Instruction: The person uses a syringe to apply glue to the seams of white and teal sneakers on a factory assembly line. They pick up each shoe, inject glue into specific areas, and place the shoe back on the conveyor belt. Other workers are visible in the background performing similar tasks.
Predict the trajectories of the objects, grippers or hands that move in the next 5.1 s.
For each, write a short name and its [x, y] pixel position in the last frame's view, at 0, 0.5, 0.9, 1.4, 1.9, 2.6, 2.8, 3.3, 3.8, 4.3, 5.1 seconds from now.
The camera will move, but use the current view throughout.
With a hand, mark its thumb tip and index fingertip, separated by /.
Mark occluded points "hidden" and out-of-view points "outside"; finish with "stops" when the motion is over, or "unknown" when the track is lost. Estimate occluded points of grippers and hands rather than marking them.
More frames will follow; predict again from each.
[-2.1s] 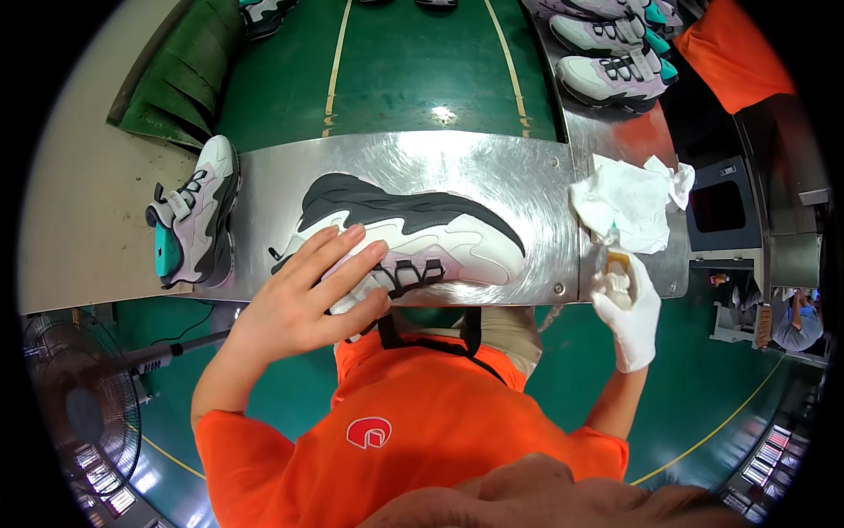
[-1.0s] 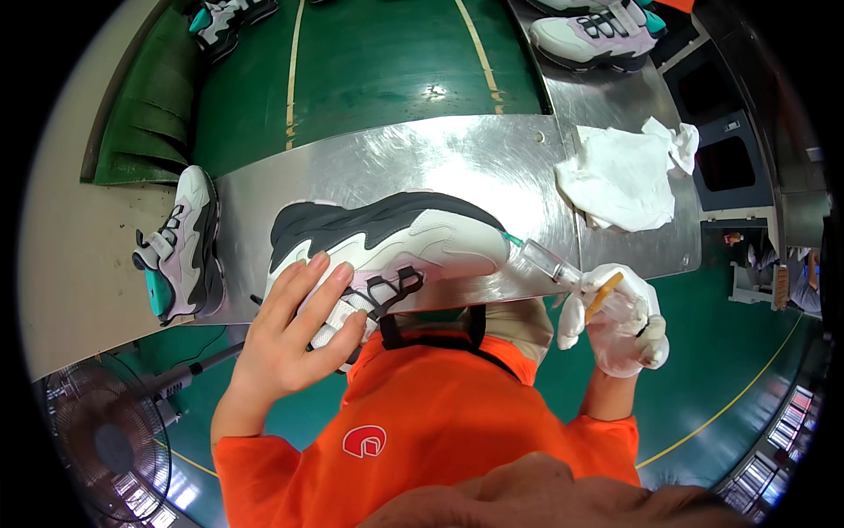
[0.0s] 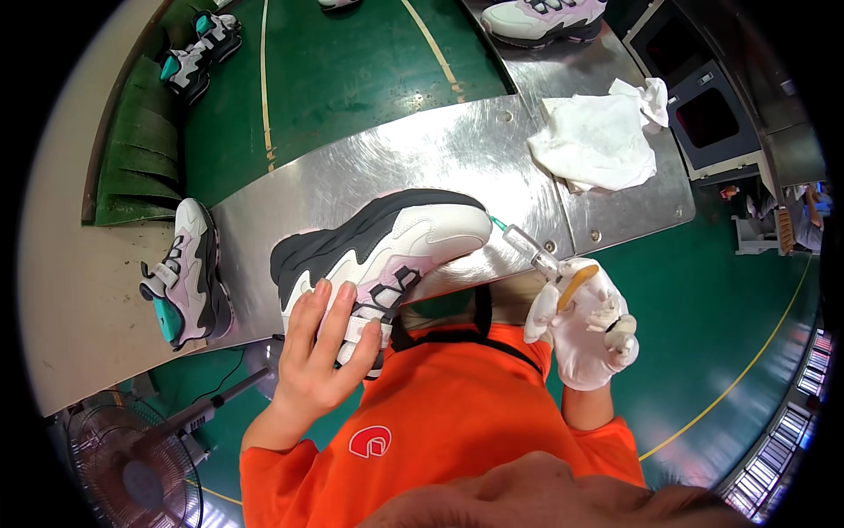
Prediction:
glue syringe with teal tip: [543, 261] [528, 268] [508, 245] [485, 239] [482, 244] [532, 205] [413, 175] [379, 150] [415, 171] [505, 78] outside
white, lilac and teal sneaker: [369, 261] [369, 257] [375, 224] [370, 195] [382, 177] [366, 238] [323, 237] [311, 208] [317, 202] [314, 198] [381, 236]
left hand: [367, 334]/[368, 325] [349, 329]/[366, 314] [330, 292]/[338, 248] [322, 250]/[320, 177] [372, 162]/[389, 121] [347, 171]/[365, 90] [262, 163]/[270, 101] [221, 143]/[242, 120] [227, 139]/[253, 127] [259, 124]/[266, 90] [411, 151]/[431, 69]
right hand: [632, 351]/[557, 261] [552, 390]/[536, 277] [508, 363]/[503, 261] [483, 335]/[483, 261] [481, 339]/[477, 265] [620, 392]/[532, 218] [560, 342]/[432, 154] [474, 231]/[392, 146] [504, 241]/[430, 179] [623, 222]/[535, 84] outside

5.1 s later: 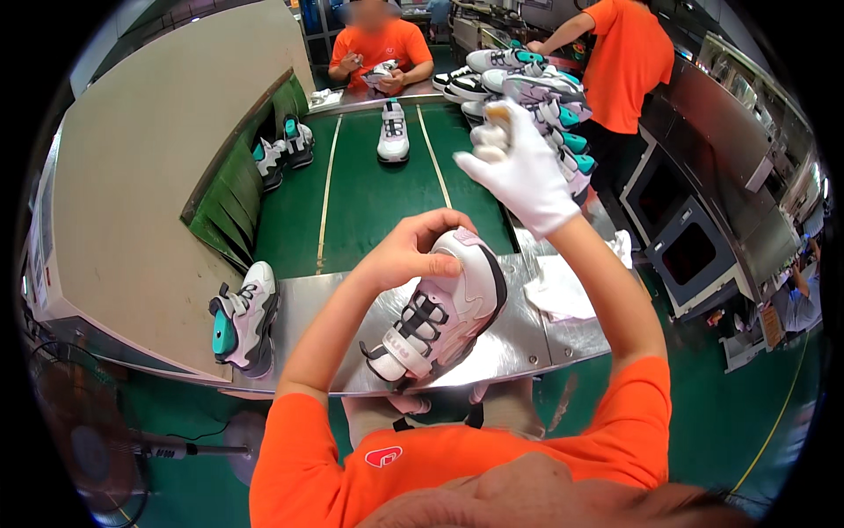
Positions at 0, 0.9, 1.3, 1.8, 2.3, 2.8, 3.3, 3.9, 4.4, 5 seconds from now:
glue syringe with teal tip: [494, 125] [585, 316] [598, 303] [580, 315] [570, 312] [561, 314] [569, 308] [539, 351] [534, 356] [549, 369]
white, lilac and teal sneaker: [438, 310] [427, 202] [432, 148] [424, 173] stops
white, lilac and teal sneaker: [576, 178] [576, 178] [576, 178] [576, 178] [500, 225] [463, 323] [417, 346] [413, 343] [431, 341] [452, 346]
left hand: [460, 271]/[472, 231] [402, 154]/[401, 162] [399, 160]/[400, 172] [530, 196]/[516, 174] [486, 257]/[459, 221] [478, 364]/[469, 296] [400, 376]/[400, 348] [395, 384]/[399, 374] [392, 382]/[397, 372] [411, 398]/[399, 374]
right hand: [460, 162]/[488, 118] [559, 328]/[589, 307] [557, 333]/[577, 314] [545, 345]/[578, 316] [542, 327]/[569, 301] [540, 334]/[558, 302] [551, 337]/[562, 297] [633, 370]/[552, 351] [608, 376]/[546, 351] [613, 410]/[557, 373]

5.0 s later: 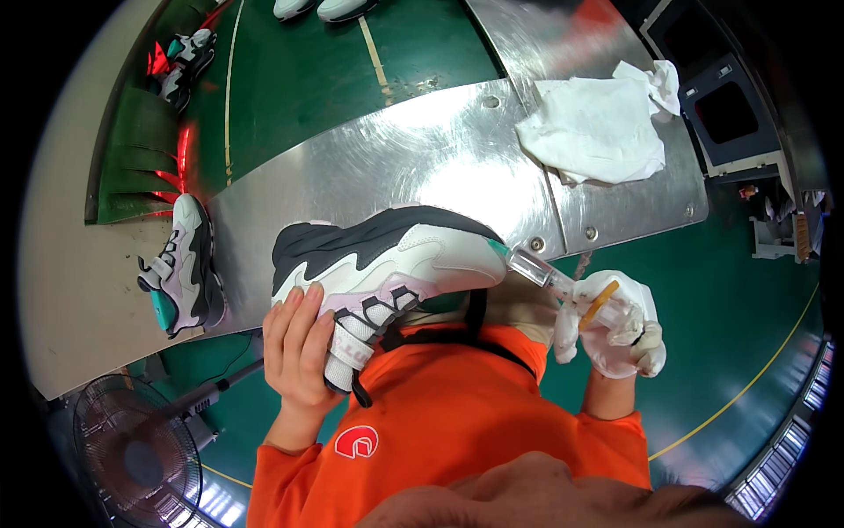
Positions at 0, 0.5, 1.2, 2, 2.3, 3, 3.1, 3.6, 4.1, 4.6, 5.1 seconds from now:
glue syringe with teal tip: [561, 284] [559, 306] [542, 324] [505, 283] [497, 283] [527, 270] [551, 278] [265, 187] [336, 141] [397, 183] [550, 17]
white, lilac and teal sneaker: [376, 277] [380, 274] [376, 272] [399, 210] [402, 203] [366, 221] [343, 237] [233, 291] [281, 215] [295, 213] [256, 262]
left hand: [356, 333]/[326, 312] [370, 335]/[325, 306] [364, 327]/[325, 297] [348, 248]/[329, 185] [346, 255]/[332, 170] [495, 214]/[485, 186] [488, 210]/[486, 170] [211, 175]/[235, 126] [220, 142]/[246, 122] [224, 140]/[253, 137] [354, 133]/[349, 51]
right hand: [648, 381]/[574, 289] [632, 408]/[561, 307] [528, 442]/[537, 330] [476, 376]/[494, 305] [469, 368]/[485, 301] [529, 361]/[529, 278] [585, 398]/[554, 281] [393, 344]/[308, 160] [414, 208]/[366, 134] [488, 255]/[425, 182] [597, 145]/[570, 25]

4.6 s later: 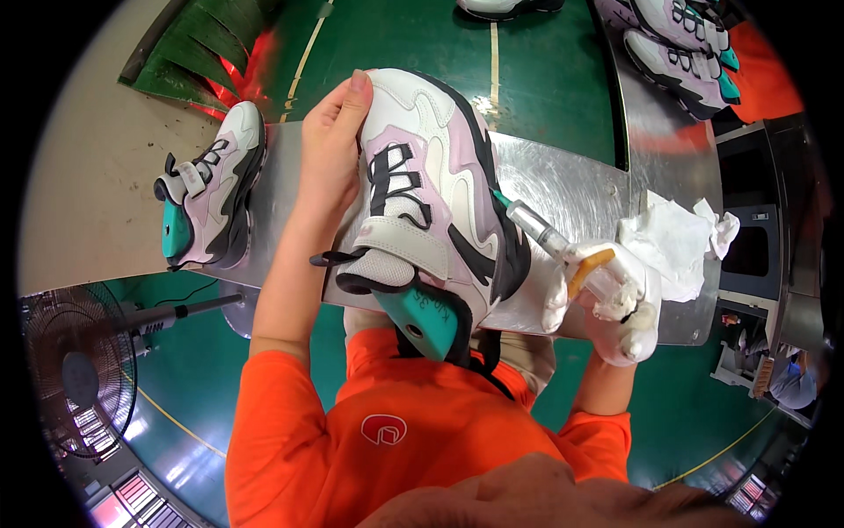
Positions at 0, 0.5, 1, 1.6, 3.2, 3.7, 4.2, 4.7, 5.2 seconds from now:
glue syringe with teal tip: [557, 246] [745, 232] [774, 358] [792, 325] [671, 314] [662, 301] [660, 288] [649, 277] [658, 277]
white, lilac and teal sneaker: [429, 211] [529, 258] [586, 351] [584, 358] [521, 2] outside stops
white, lilac and teal sneaker: [681, 21] [681, 21] [681, 21] [681, 21] [681, 21] [681, 21] outside [426, 228] [519, 250]
left hand: [359, 73]/[390, 89] [607, 218]/[610, 118] [671, 368]/[695, 280] [664, 381]/[692, 290] [503, 9]/[495, 24] outside outside [434, 301]/[456, 293] [488, 236]/[534, 158]
right hand: [632, 357]/[561, 248] [730, 336]/[736, 220] [739, 395]/[777, 332] [724, 388]/[790, 305] [628, 335]/[647, 327] [619, 312]/[659, 304] [613, 296]/[657, 282] [607, 284]/[654, 263] [628, 294]/[656, 259]

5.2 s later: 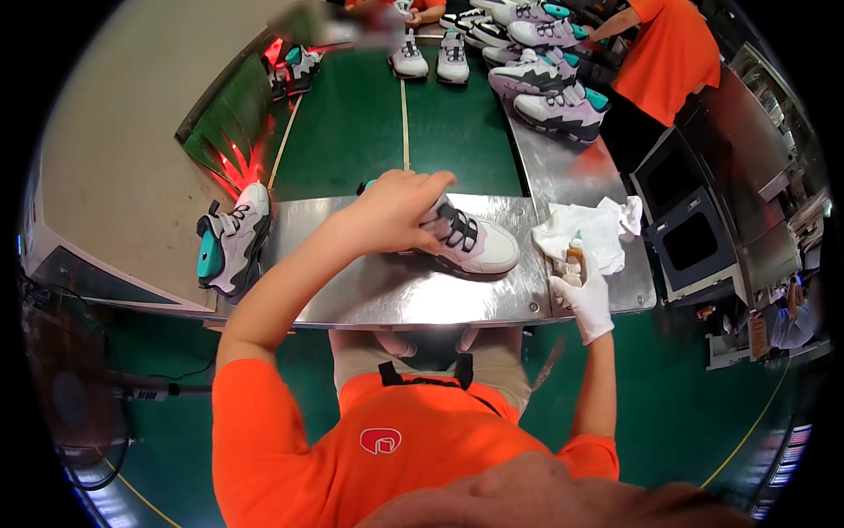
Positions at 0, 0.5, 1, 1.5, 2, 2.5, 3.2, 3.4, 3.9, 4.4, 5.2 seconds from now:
glue syringe with teal tip: [575, 259] [542, 284] [470, 261] [468, 259] [488, 261] [527, 281] [541, 311] [542, 314] [532, 326] [503, 328] [489, 339]
white, lilac and teal sneaker: [446, 238] [406, 285] [392, 280] [392, 279] [403, 279] [416, 278] [431, 292] [430, 293] [432, 290] [454, 263] [422, 267]
left hand: [430, 246]/[447, 193] [382, 332]/[391, 313] [387, 320]/[400, 305] [388, 319]/[402, 302] [381, 318]/[397, 303] [373, 316]/[393, 297] [397, 349]/[393, 320] [391, 355]/[393, 322] [385, 343]/[400, 312] [393, 294]/[403, 245] [488, 280]/[489, 267]
right hand: [555, 278]/[570, 248] [587, 296]/[552, 287] [563, 268]/[482, 264] [543, 264]/[481, 261] [558, 261]/[508, 260] [597, 291]/[535, 289] [610, 342]/[538, 321] [610, 348]/[539, 322] [547, 385]/[529, 330] [487, 405]/[499, 342] [468, 401]/[486, 349]

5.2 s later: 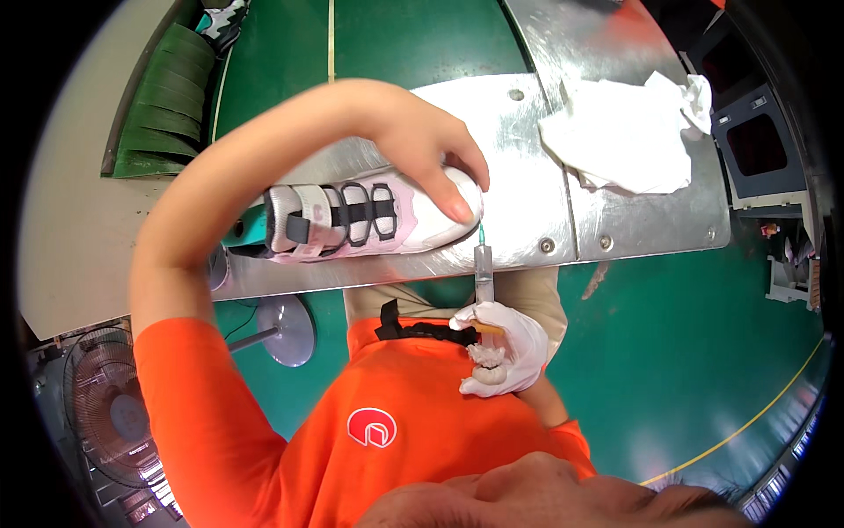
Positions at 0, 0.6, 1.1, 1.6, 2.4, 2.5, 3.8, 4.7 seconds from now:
glue syringe with teal tip: [484, 293] [318, 179] [301, 139] outside [598, 223] [600, 220] [545, 308] [617, 238]
white, lilac and teal sneaker: [356, 215] [275, 229] [289, 197] [323, 206] [375, 244] [373, 239] [389, 235] [364, 201]
left hand: [468, 214]/[483, 184] [226, 166]/[272, 77] [215, 136]/[239, 101] [342, 130]/outside [321, 300]/[349, 282] [323, 298]/[350, 280] [316, 285]/[349, 260] [308, 256]/[306, 234]
right hand: [454, 377]/[476, 312] [507, 476]/[363, 181] [356, 222]/[338, 137] [387, 137]/outside [545, 274]/[595, 203] [550, 278]/[596, 209] [558, 411]/[549, 318] [535, 289]/[610, 224]

